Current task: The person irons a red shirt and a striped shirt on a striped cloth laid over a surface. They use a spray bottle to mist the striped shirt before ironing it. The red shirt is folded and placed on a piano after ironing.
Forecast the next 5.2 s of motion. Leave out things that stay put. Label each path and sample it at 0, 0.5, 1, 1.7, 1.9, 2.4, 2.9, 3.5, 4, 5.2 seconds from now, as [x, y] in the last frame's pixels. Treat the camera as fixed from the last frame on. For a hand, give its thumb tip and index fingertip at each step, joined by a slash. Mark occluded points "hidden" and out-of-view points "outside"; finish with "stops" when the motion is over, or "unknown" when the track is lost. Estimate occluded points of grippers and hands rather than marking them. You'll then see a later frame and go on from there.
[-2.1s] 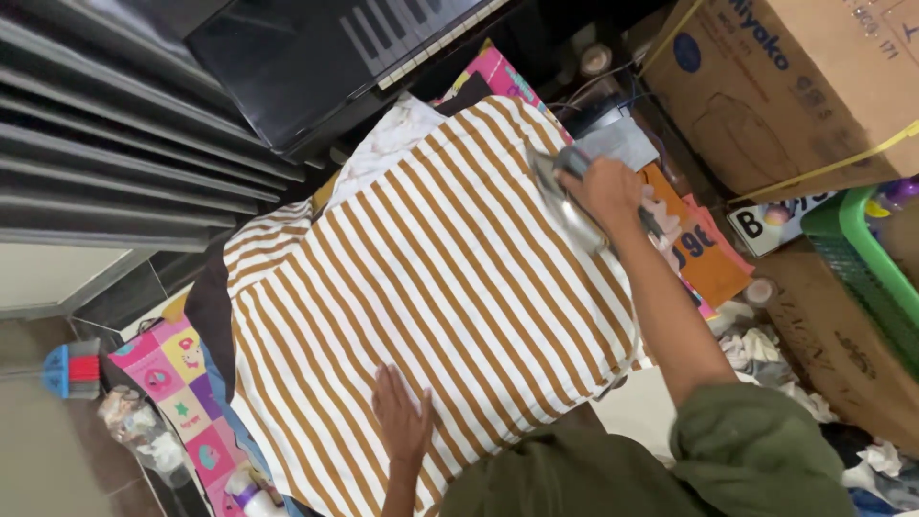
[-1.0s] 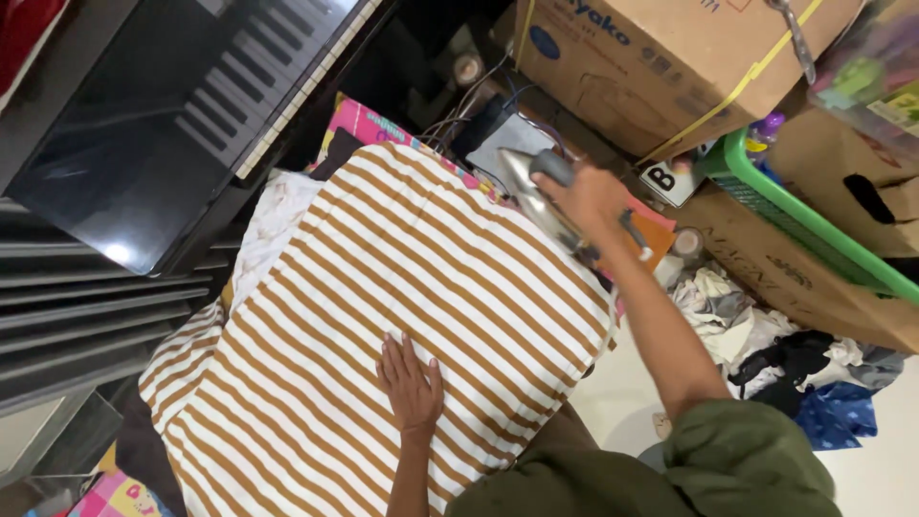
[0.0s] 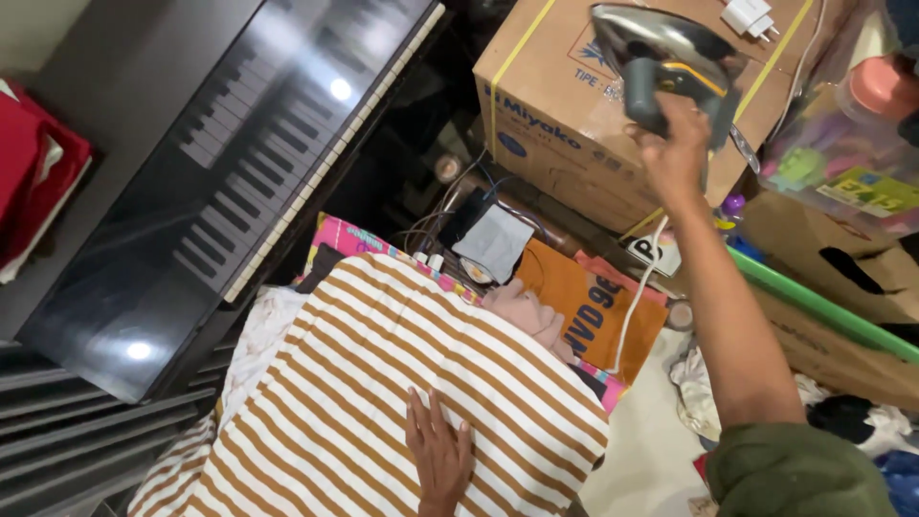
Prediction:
grey steam iron: [666, 69] [626, 53] [646, 27] [630, 36] [601, 37] stops
left hand: [463, 421]/[432, 392] [454, 449]/[421, 428] [462, 426]/[427, 399] [471, 399]/[440, 369] [470, 402]/[436, 375] [451, 459]/[420, 436] outside outside outside outside
right hand: [630, 130]/[651, 99] [595, 107]/[582, 92] [621, 71]/[647, 56] [605, 87]/[628, 73] [594, 116]/[653, 98] [525, 395]/[530, 367] [528, 411]/[547, 377] outside outside outside/[469, 503]

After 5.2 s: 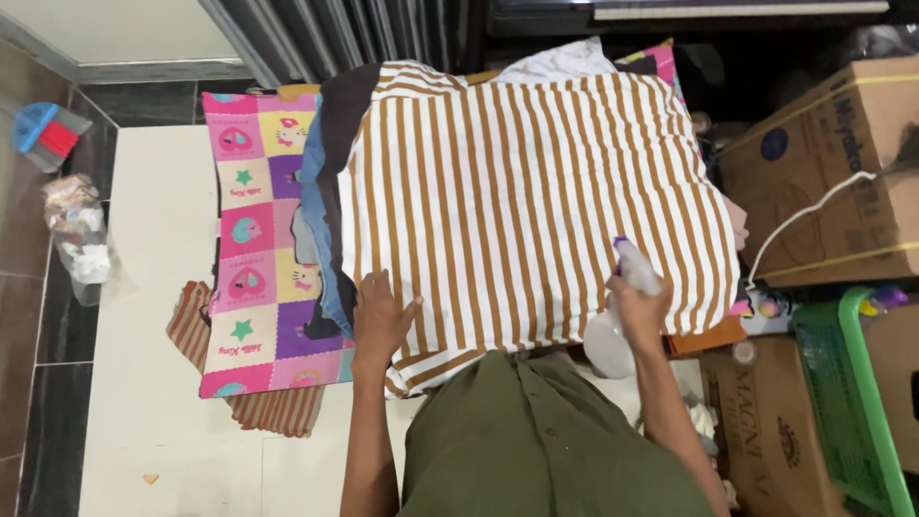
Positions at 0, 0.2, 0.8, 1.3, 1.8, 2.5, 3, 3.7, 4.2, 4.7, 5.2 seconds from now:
white spray bottle with purple nozzle: [619, 316] [646, 336] [703, 374] [586, 290] [534, 337] [322, 367] [277, 359] [273, 327] stops
brown and white striped shirt: [528, 215] [528, 215] [528, 215] [528, 215] [528, 215] [528, 215] [528, 215] [528, 215] [525, 239] [536, 237] [536, 213]
left hand: [420, 303]/[382, 273] [433, 300]/[399, 269] [402, 285]/[376, 267] [365, 300]/[339, 288] [301, 367]/[280, 359] [392, 343]/[343, 327] [288, 334]/[260, 349] [384, 199]/[359, 182] [369, 129]/[349, 126] [398, 98]/[382, 100] [378, 67]/[370, 79]
right hand: [610, 283]/[611, 273] [640, 295]/[646, 277] [687, 363]/[693, 353] [560, 264]/[558, 256] [527, 343]/[518, 329] [315, 368]/[295, 310] [410, 327]/[413, 301] [613, 245]/[625, 239] [665, 116]/[658, 111] [641, 113]/[642, 106] [652, 90]/[657, 91]

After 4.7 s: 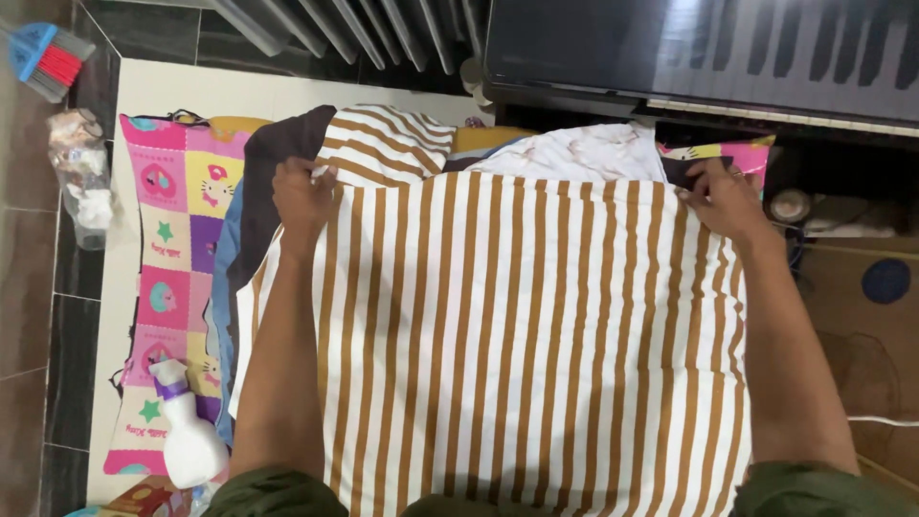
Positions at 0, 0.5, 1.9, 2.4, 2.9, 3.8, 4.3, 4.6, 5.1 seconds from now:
grey steam iron: outside outside outside outside outside [458, 459] [355, 452] [357, 482] [299, 464]
brown and white striped shirt: [510, 330] [503, 319] [476, 325] stops
left hand: [336, 169]/[316, 173] [296, 146]/[285, 164] [560, 331]/[562, 294] [626, 423]/[637, 380] [622, 433]/[623, 380] [320, 411]/[280, 393] [262, 433]/[268, 430] [252, 428]/[262, 431] [187, 461]/[201, 448]
right hand: [680, 196]/[687, 183] [704, 167]/[712, 169] [630, 334]/[652, 303] outside outside [445, 458]/[487, 445] [324, 441]/[367, 420] [332, 492]/[371, 448] [277, 477]/[307, 438]

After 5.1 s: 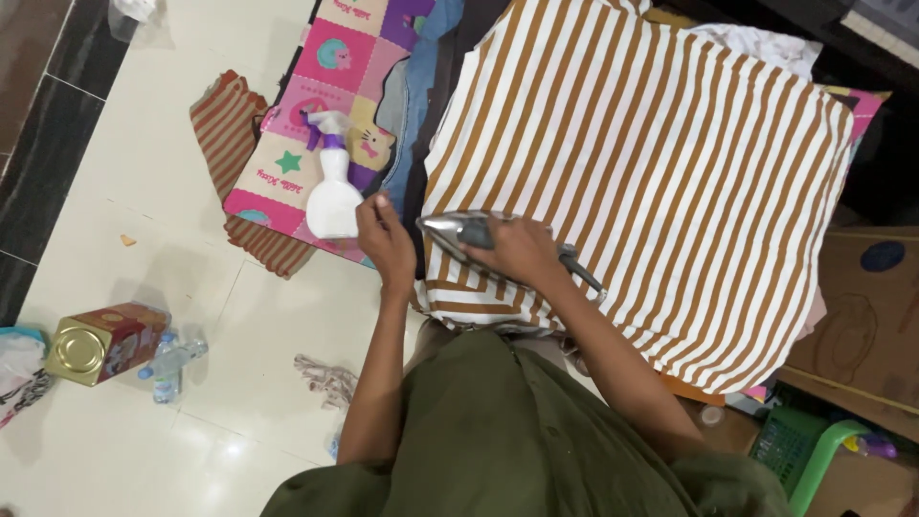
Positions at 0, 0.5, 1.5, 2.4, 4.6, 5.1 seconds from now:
grey steam iron: [481, 244] [597, 225] [564, 56] [698, 51] [823, 333] [832, 333]
left hand: [385, 198]/[388, 196] [528, 208]/[518, 178] [510, 173]/[480, 145] [600, 108]/[582, 73] [683, 262]/[694, 237] [687, 257]/[697, 229]
right hand: [462, 247]/[487, 227] [572, 221]/[605, 216] [531, 44]/[564, 46] [676, 31]/[701, 51] [797, 300]/[799, 326] [801, 299]/[808, 322]

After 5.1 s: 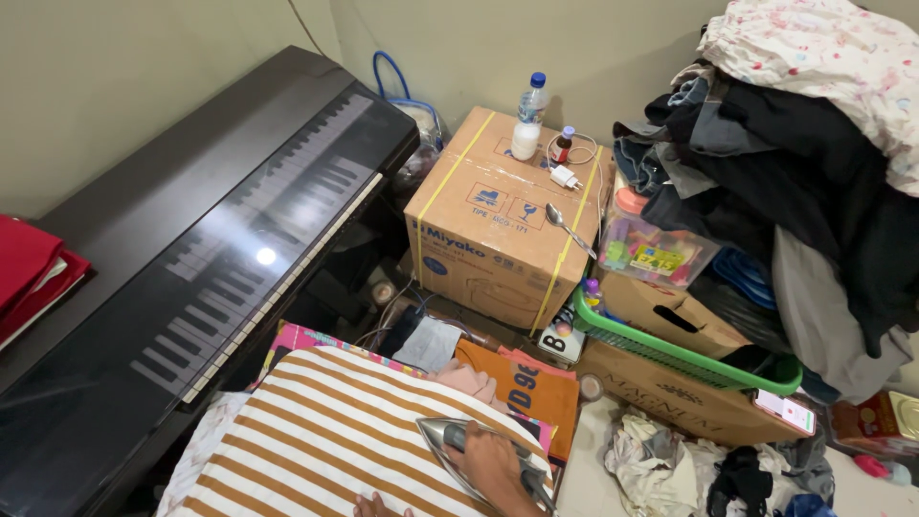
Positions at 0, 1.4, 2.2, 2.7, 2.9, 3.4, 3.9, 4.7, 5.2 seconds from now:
grey steam iron: [471, 457] [423, 466] outside outside outside outside outside outside outside
left hand: [400, 493]/[372, 478] outside/[365, 509] outside outside outside outside outside outside outside
right hand: [441, 452]/[469, 430] [394, 463]/[419, 447] outside outside outside outside/[286, 491] outside outside outside

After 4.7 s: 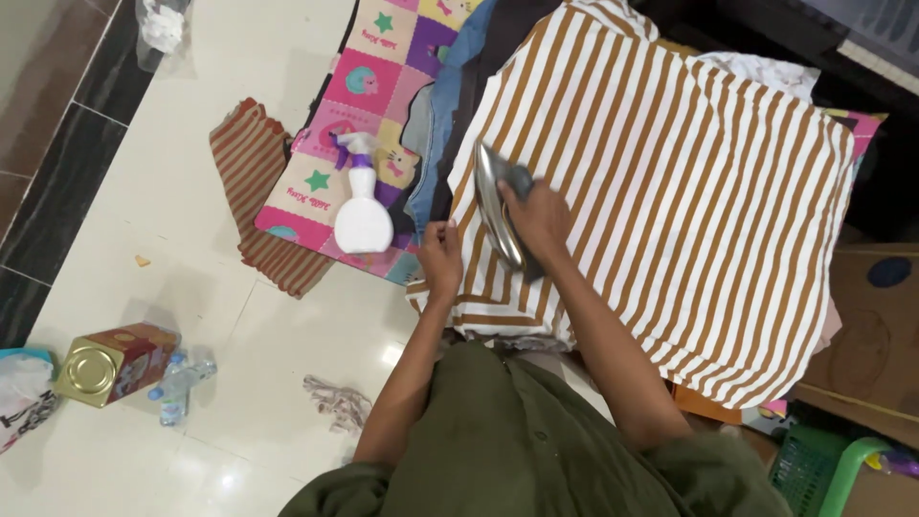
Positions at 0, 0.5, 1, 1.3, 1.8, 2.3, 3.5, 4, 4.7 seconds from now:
grey steam iron: [505, 208] [512, 264] [552, 134] [552, 110] [688, 190] [715, 169] [804, 216] [809, 224] [787, 307]
left hand: [452, 221]/[450, 227] [450, 215]/[434, 198] [499, 195]/[486, 162] [497, 196]/[488, 164] [629, 192]/[619, 156] [620, 194]/[609, 160] [668, 184]/[669, 149] [670, 184]/[670, 150] [566, 209]/[554, 177]
right hand: [497, 186]/[521, 201] [484, 262]/[514, 239] [535, 118]/[567, 122] [546, 83]/[571, 90] [677, 172]/[705, 184] [715, 145]/[742, 149] [804, 197]/[825, 218] [814, 195]/[824, 227] [790, 283]/[810, 300]

